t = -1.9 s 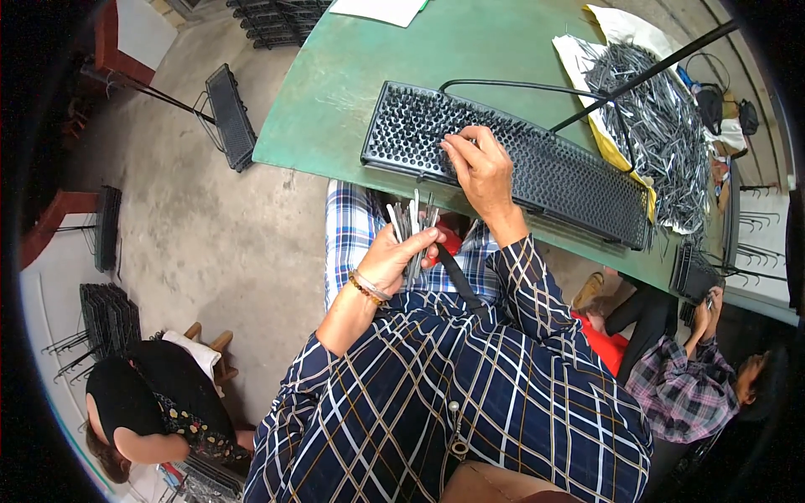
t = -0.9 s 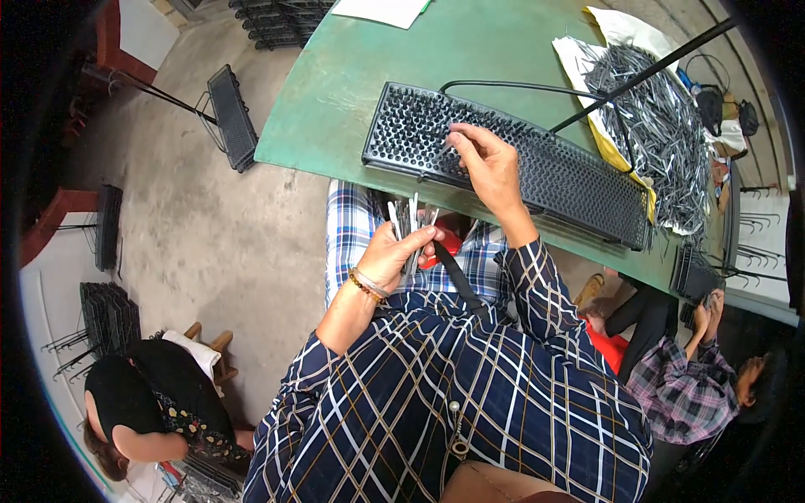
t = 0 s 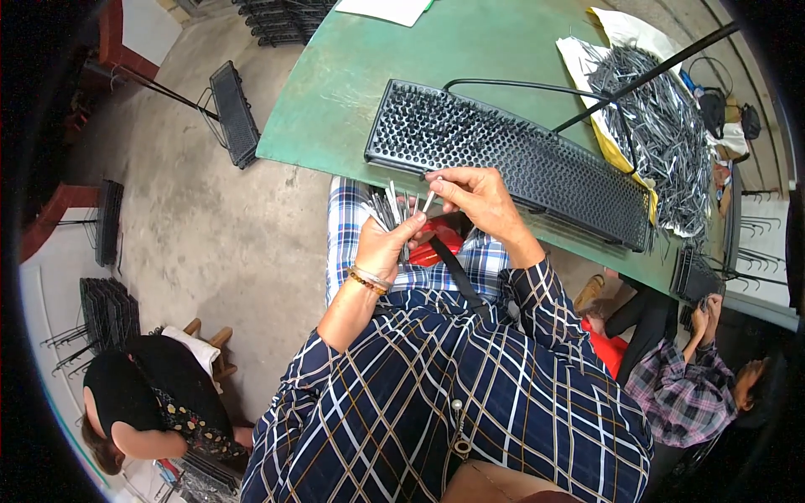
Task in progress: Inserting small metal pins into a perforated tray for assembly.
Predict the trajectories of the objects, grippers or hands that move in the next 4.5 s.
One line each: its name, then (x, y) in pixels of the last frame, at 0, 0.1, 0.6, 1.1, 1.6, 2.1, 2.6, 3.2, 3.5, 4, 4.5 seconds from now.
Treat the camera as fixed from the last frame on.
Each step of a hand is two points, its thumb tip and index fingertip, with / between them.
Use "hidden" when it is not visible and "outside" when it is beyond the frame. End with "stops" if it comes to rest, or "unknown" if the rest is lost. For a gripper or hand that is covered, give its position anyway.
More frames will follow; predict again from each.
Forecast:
bundle of metal pins: (395, 219) (394, 219) (397, 220) (419, 233) (422, 236) (416, 232) (408, 226) (403, 225) (400, 224) (408, 226) (410, 227)
thin metal pin: (430, 199) (431, 199) (437, 166) (444, 144) (437, 144) hidden hidden hidden hidden hidden hidden
thin metal pin: hidden hidden hidden hidden hidden hidden hidden (426, 210) (428, 165) (422, 140) (412, 149)
left hand: (422, 216)/(413, 205) (423, 218)/(412, 205) (423, 218)/(419, 210) (443, 239)/(445, 224) (445, 244)/(451, 235) (442, 238)/(447, 230) (434, 225)/(438, 213) (427, 224)/(432, 214) (422, 220)/(425, 215) (430, 225)/(434, 222) unknown
right hand: (436, 182)/(429, 178) (436, 187)/(429, 182) (458, 157)/(451, 154) (455, 141)/(450, 135) (445, 145)/(442, 137) (448, 155)/(448, 144) (432, 195)/(429, 200) (430, 195)/(428, 195) (442, 150)/(438, 147) (430, 137)/(431, 131) (420, 150)/(423, 143)

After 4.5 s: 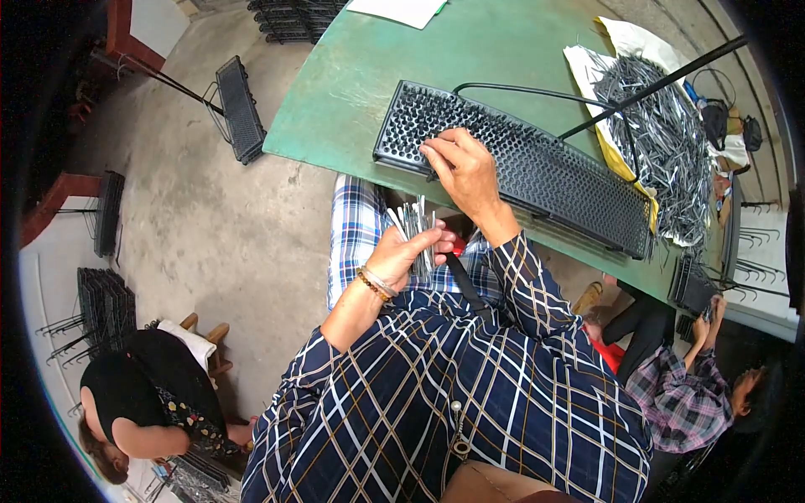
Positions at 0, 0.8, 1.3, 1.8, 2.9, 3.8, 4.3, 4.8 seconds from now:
thin metal pin: hidden hidden (436, 196) (436, 197) (431, 201) (444, 213) (441, 160) (440, 158)
right hand: (429, 152)/(432, 144) (426, 190)/(429, 193) (444, 175)/(441, 180) (446, 180)/(442, 183) (439, 196)/(437, 194) (447, 194)/(444, 195) (454, 149)/(453, 142) (452, 153)/(448, 147)

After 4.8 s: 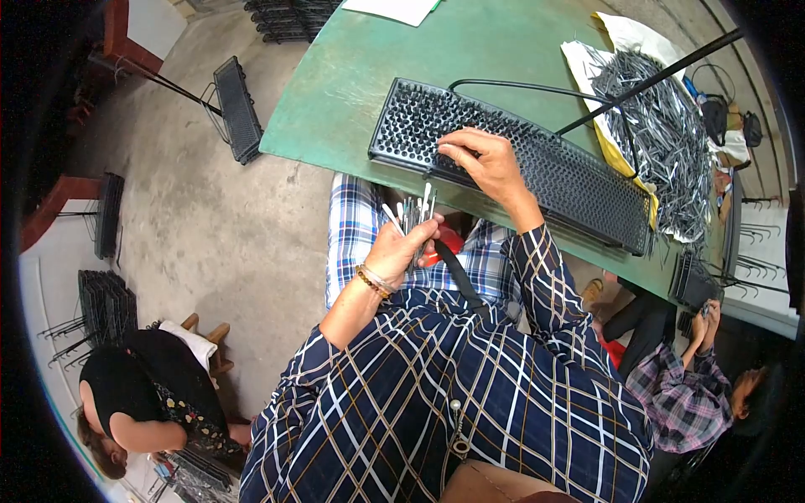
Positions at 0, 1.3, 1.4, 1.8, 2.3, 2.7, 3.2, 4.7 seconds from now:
bundle of metal pins: (414, 220) (425, 227) (424, 228) (422, 227) (422, 228) (421, 227) (420, 228) (428, 236)
left hand: (436, 223)/(440, 222) (446, 230)/(454, 229) (444, 230)/(452, 229) (444, 229)/(451, 228) (443, 231)/(450, 228) (443, 231)/(449, 228) (442, 232)/(449, 230) (452, 242)/(457, 236)
right hand: (447, 150)/(443, 143) (479, 136)/(477, 131) (474, 138)/(474, 132) (474, 139)/(474, 132) (474, 140)/(473, 132) (478, 139)/(476, 131) (467, 148)/(466, 136) (458, 153)/(457, 140)

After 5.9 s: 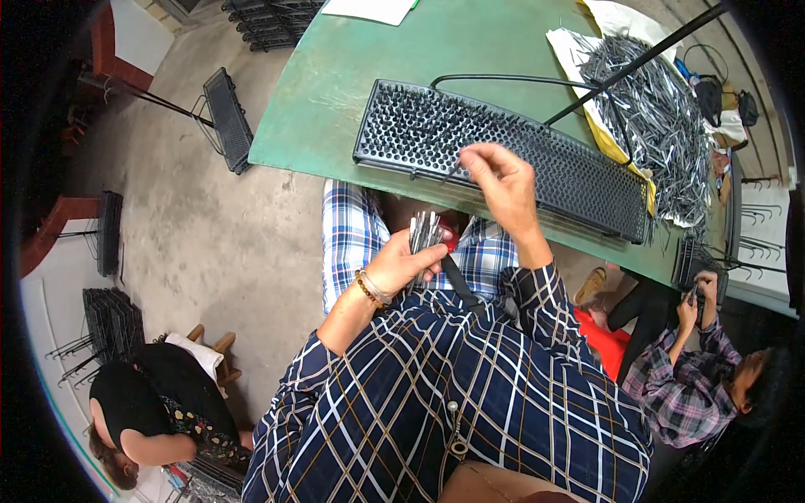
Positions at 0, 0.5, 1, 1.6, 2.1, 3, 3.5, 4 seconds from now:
bundle of metal pins: (424, 238) (417, 238) (420, 239) (412, 226) (412, 228) (405, 228) (401, 222) (407, 223)
thin metal pin: (453, 169) (448, 143) (435, 144) hidden hidden hidden hidden hidden
thin metal pin: hidden hidden hidden (425, 215) (452, 156) (429, 146) hidden hidden
left hand: (446, 251)/(450, 241) (437, 240)/(443, 231) (438, 241)/(446, 226) (429, 224)/(437, 213) (430, 230)/(434, 216) (425, 230)/(425, 218) (417, 219)/(418, 208) (428, 223)/(430, 211)
right hand: (467, 158)/(465, 152) (458, 146)/(459, 139) (447, 155)/(442, 144) (431, 203)/(431, 202) (459, 149)/(455, 147) (438, 147)/(439, 142) (432, 181)/(435, 176) (451, 199)/(445, 200)

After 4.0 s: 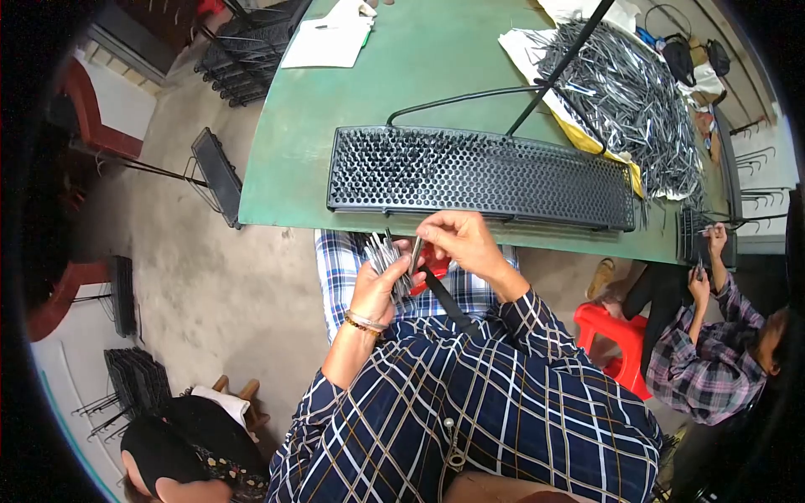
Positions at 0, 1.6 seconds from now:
bundle of metal pins: (387, 260) (424, 276)
thin metal pin: (416, 251) (477, 139)
left hand: (406, 256)/(407, 245) (442, 278)/(447, 267)
right hand: (422, 230)/(418, 232) (485, 144)/(484, 140)

